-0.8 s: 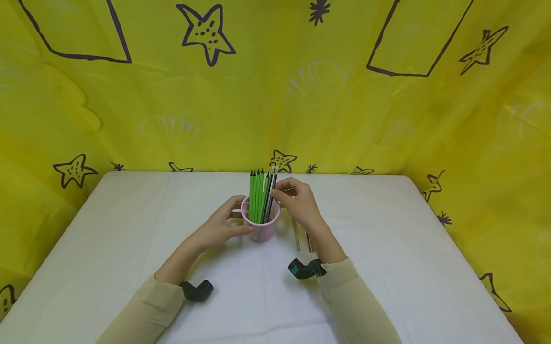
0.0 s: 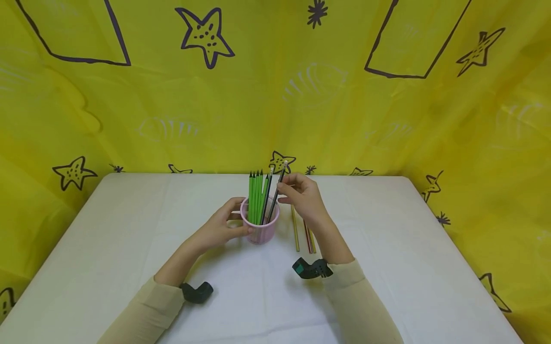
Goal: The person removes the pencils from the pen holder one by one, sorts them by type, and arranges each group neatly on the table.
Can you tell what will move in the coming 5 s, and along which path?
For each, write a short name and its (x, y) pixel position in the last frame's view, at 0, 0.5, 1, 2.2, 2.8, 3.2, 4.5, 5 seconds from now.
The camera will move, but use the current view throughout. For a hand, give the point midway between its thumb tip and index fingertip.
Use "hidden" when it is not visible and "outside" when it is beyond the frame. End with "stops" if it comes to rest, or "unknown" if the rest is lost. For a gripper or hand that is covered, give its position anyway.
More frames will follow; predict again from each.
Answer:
black striped pencil with white eraser: (276, 194) (280, 190) (285, 186) (294, 180) (299, 178) (307, 178) (318, 191) (311, 201)
right hand: (286, 184) (290, 182) (297, 176) (305, 168) (310, 166) (318, 166) (326, 176) (317, 185)

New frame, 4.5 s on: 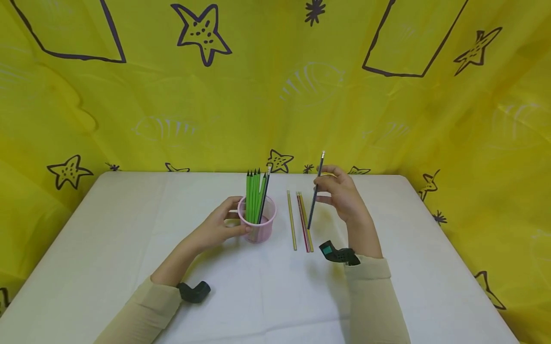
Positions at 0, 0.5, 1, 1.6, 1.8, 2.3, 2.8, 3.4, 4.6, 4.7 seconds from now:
black striped pencil with white eraser: (316, 190) (309, 200) (301, 213) (300, 218) stops
black striped pencil with white eraser: (264, 193) (264, 193) (264, 193) (264, 193) (264, 193) (264, 193) (264, 193) (264, 194) (276, 193) (278, 192)
right hand: (324, 175) (315, 184) (304, 198) (302, 202) (303, 202) (299, 195) (288, 187) (273, 190) (288, 182) (289, 181)

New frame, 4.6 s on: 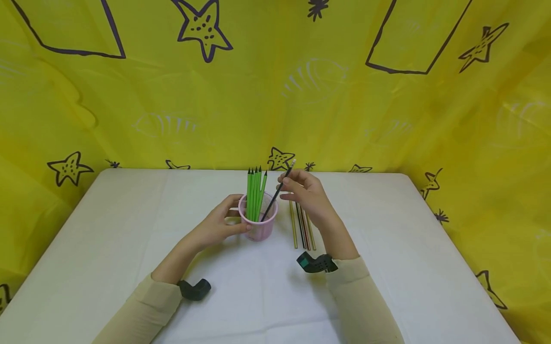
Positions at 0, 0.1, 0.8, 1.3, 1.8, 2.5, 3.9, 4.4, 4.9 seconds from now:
black striped pencil with white eraser: (277, 191) (279, 190) (290, 182) (294, 180) (295, 180) (308, 176) (323, 186) (321, 196) (320, 204)
right hand: (289, 180) (290, 179) (301, 171) (305, 167) (307, 166) (320, 161) (332, 170) (326, 180) (323, 187)

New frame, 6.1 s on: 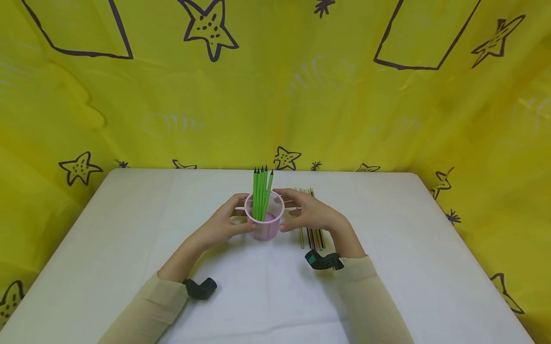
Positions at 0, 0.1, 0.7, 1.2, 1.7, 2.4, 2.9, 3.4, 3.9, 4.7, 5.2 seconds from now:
green pencil: hidden hidden (254, 193) (254, 193) (254, 193) (248, 186) (228, 169) (211, 170) (204, 183) (193, 199) (187, 204)
left hand: (261, 212) (261, 212) (250, 185) (260, 176) (261, 185) (250, 175) (230, 159) (218, 154) (217, 163) (210, 181) (202, 186)

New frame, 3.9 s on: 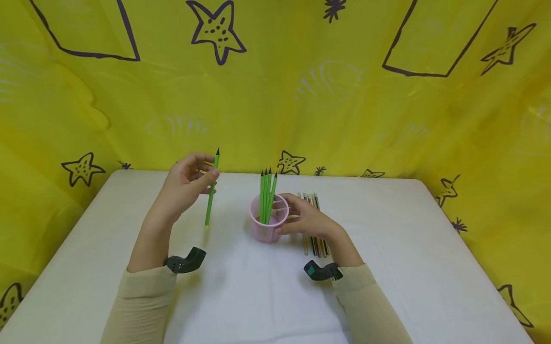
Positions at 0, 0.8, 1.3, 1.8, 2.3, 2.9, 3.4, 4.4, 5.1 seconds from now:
green pencil: (212, 189) (199, 205) (193, 209) (188, 212) (186, 216) (185, 219) (192, 210) stops
left hand: (222, 167) (214, 184) (206, 189) (199, 193) (198, 197) (197, 200) (225, 183) (268, 206) (263, 199)

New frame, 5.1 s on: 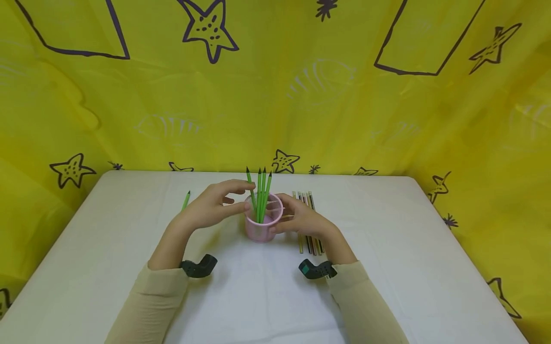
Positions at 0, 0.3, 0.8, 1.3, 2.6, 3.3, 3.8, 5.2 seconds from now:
green pencil: (252, 195) (250, 191) (245, 182) (235, 176) (213, 182) (211, 190) (204, 205) (191, 217)
left hand: (257, 198) (255, 194) (248, 181) (240, 174) (217, 172) (216, 172) (216, 184) (202, 199)

